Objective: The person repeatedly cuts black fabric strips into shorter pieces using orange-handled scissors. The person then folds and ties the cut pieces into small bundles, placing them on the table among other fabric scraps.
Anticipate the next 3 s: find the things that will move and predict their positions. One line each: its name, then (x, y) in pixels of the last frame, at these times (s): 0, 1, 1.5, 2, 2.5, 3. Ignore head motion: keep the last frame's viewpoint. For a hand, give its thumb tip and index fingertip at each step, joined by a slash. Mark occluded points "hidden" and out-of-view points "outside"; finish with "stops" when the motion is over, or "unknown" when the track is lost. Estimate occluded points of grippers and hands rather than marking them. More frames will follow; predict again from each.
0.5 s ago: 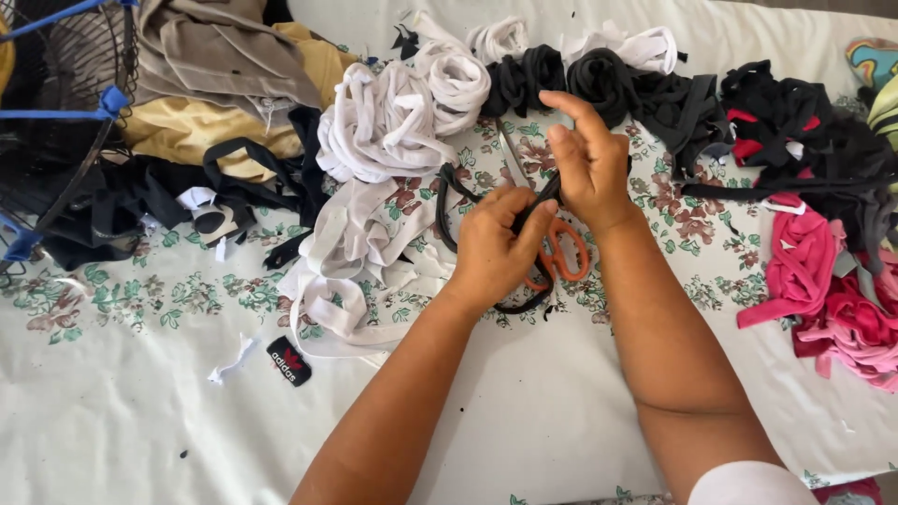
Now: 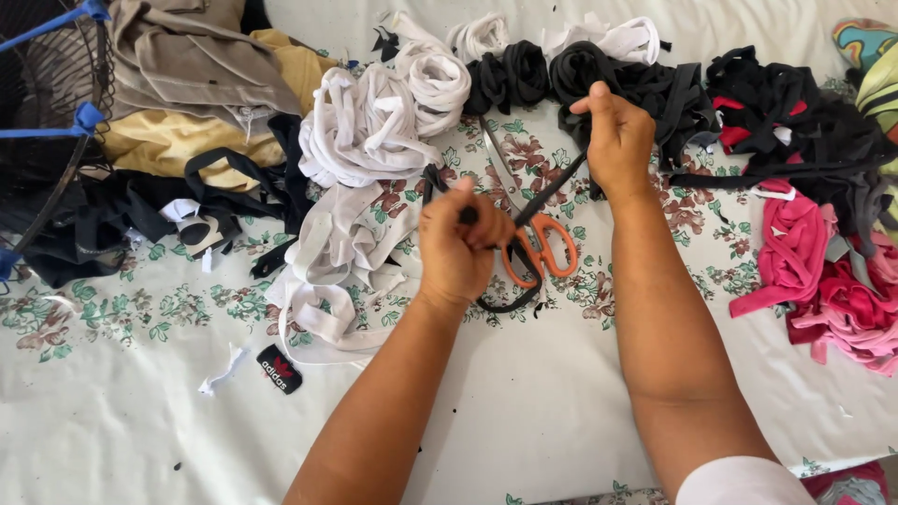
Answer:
long black fabric strip: (544, 195) (591, 234) (484, 221) (513, 175) (573, 220) (583, 220)
left hand: (463, 181)/(467, 235) (554, 228)/(547, 269) (504, 214)/(486, 165) (445, 193)/(443, 199) (548, 214)/(537, 268) (570, 233)/(556, 283)
right hand: (593, 91)/(577, 106) (621, 86)/(614, 79) (466, 151)/(451, 125) (523, 123)/(504, 134) (596, 93)/(587, 88) (605, 94)/(597, 88)

